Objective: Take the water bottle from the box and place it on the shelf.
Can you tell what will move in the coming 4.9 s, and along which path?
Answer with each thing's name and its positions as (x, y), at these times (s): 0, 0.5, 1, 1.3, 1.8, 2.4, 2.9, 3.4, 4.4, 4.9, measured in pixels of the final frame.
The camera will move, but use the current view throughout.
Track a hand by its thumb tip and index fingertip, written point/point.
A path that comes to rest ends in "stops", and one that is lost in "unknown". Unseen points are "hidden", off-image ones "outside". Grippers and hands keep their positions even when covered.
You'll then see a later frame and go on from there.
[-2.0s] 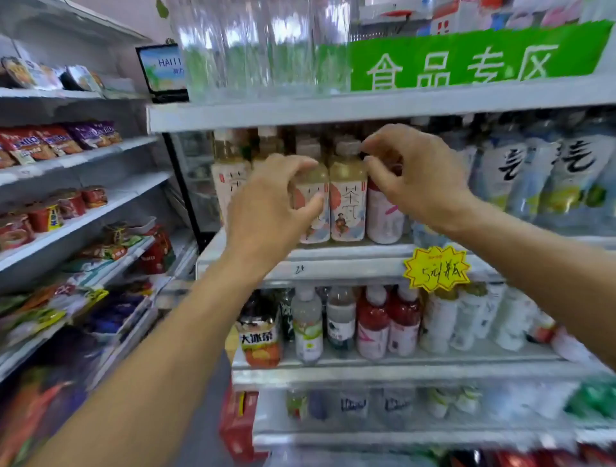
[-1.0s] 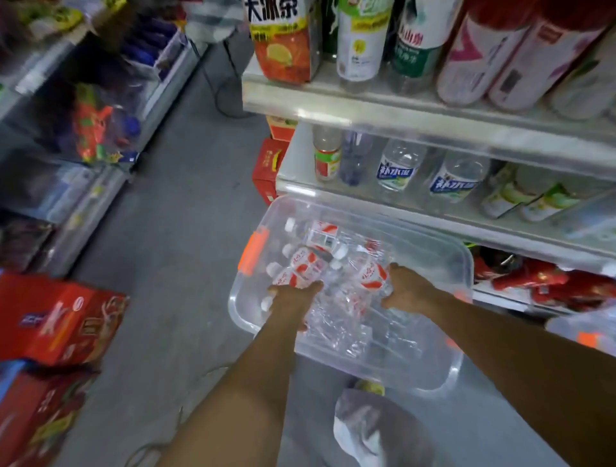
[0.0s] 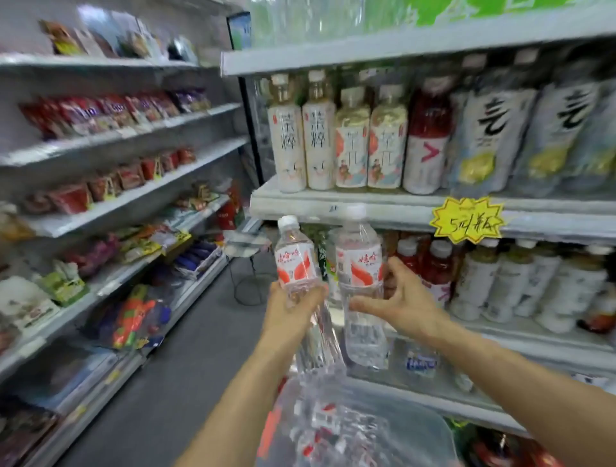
clear water bottle with red-and-white label: (362, 287) (408, 14) outside outside outside outside hidden hidden hidden hidden
clear water bottle with red-and-white label: (307, 297) (329, 92) outside outside (333, 3) outside outside outside stops
left hand: (331, 281)/(309, 281) (359, 99)/(342, 84) outside outside outside outside outside outside outside (336, 178)/(333, 169)
right hand: (349, 305)/(369, 279) (379, 49)/(429, 39) outside outside outside outside outside outside outside (373, 163)/(373, 166)

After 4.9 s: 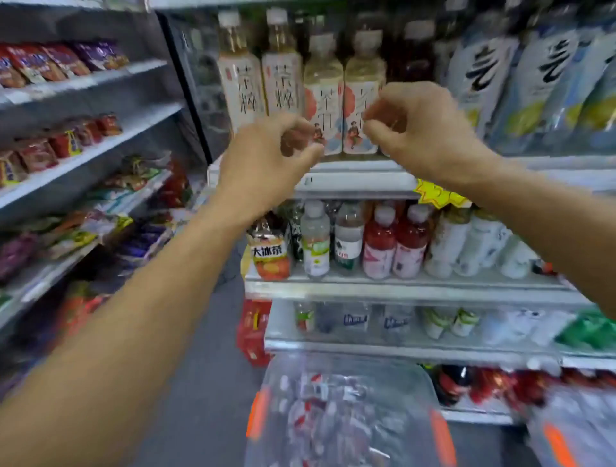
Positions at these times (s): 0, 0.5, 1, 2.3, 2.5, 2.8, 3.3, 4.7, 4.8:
clear water bottle with red-and-white label: (327, 387) (327, 387) (326, 380) (371, 323) (407, 263) (497, 68) outside outside outside
clear water bottle with red-and-white label: hidden (327, 426) (320, 426) (325, 333) (343, 273) (407, 108) outside outside outside
left hand: (322, 142)/(315, 131) (299, 390)/(300, 389) (308, 403)/(303, 416) (335, 325)/(310, 316) (351, 268)/(331, 252) (410, 100)/(394, 88) outside outside outside
right hand: (367, 121)/(363, 125) (358, 387)/(363, 386) (348, 395)/(346, 375) (344, 338)/(361, 311) (372, 279)/(382, 253) (431, 106)/(446, 87) outside outside outside

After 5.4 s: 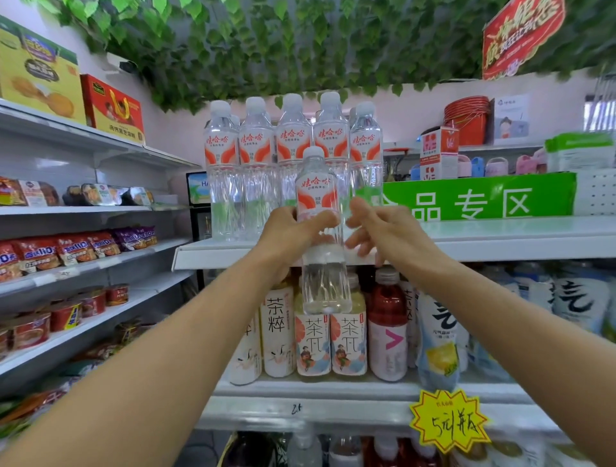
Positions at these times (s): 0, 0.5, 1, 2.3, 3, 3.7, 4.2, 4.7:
clear water bottle with red-and-white label: (321, 231) (381, 141) (380, 158) (363, 165) stops
left hand: (338, 217)/(330, 217) (374, 138)/(351, 126) (347, 137)/(333, 95) (353, 166)/(336, 123) outside outside outside outside
right hand: (346, 202)/(344, 226) (354, 190)/(373, 183) (356, 195)/(379, 180) (367, 207)/(385, 177) outside outside outside outside

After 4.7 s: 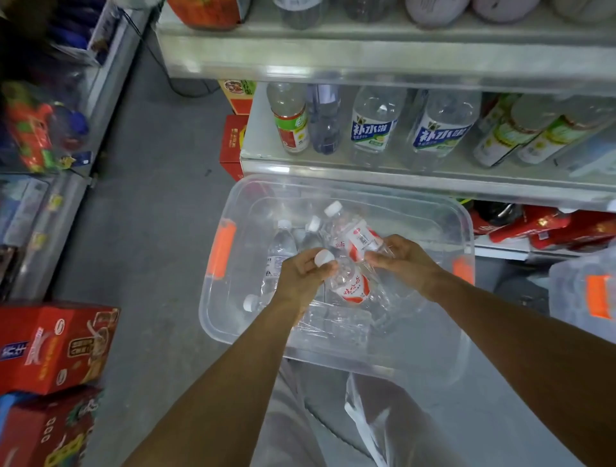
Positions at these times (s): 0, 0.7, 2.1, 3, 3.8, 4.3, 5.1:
clear water bottle with red-and-white label: (358, 292) (298, 168) hidden hidden hidden hidden hidden
left hand: (336, 269)/(332, 255) outside unknown
right hand: (363, 258)/(370, 250) (413, 156)/(391, 138) unknown

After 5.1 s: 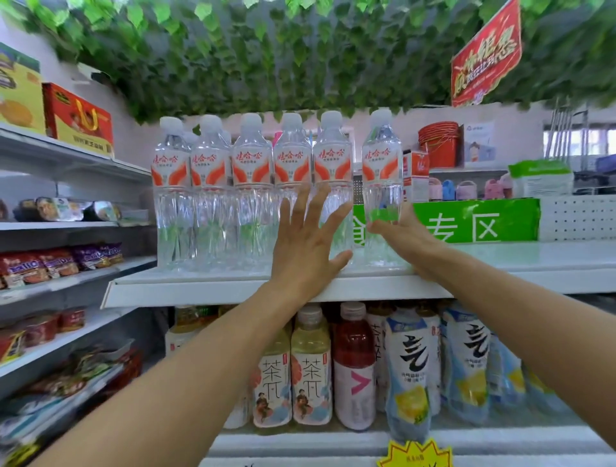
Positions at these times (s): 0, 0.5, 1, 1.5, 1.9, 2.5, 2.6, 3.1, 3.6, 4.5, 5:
clear water bottle with red-and-white label: (382, 188) (380, 189) (366, 192) stops
left hand: (348, 249)/(348, 203) (366, 250)/(363, 228) (346, 248)/(341, 204) (346, 248)/(342, 203) (346, 251)/(342, 205) (303, 444)/(295, 414) outside outside outside outside outside
right hand: (362, 222)/(387, 205) (362, 225)/(384, 214) (347, 225)/(369, 216) (345, 226)/(362, 218) (356, 229)/(376, 213) (363, 409)/(360, 390) outside/(351, 450) outside outside outside outside

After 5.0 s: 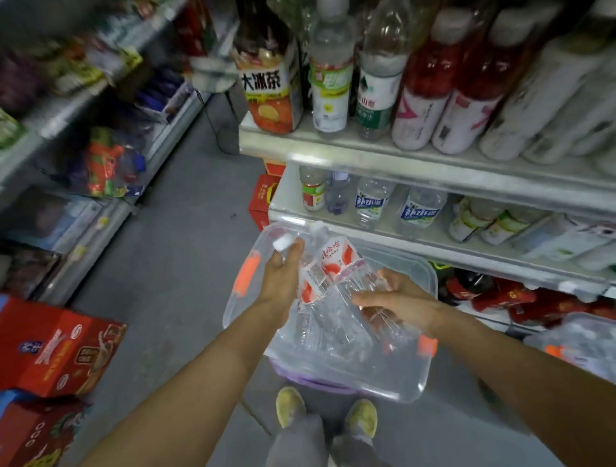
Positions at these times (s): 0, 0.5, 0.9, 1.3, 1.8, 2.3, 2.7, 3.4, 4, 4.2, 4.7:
clear water bottle with red-and-white label: (356, 281) (378, 128) hidden hidden hidden hidden hidden hidden hidden hidden hidden
clear water bottle with red-and-white label: (325, 300) (300, 168) hidden hidden hidden hidden hidden hidden hidden hidden hidden
left hand: (298, 236)/(295, 240) (278, 25)/(292, 71) unknown
right hand: (345, 296)/(359, 280) (343, 174)/(357, 153) outside unknown

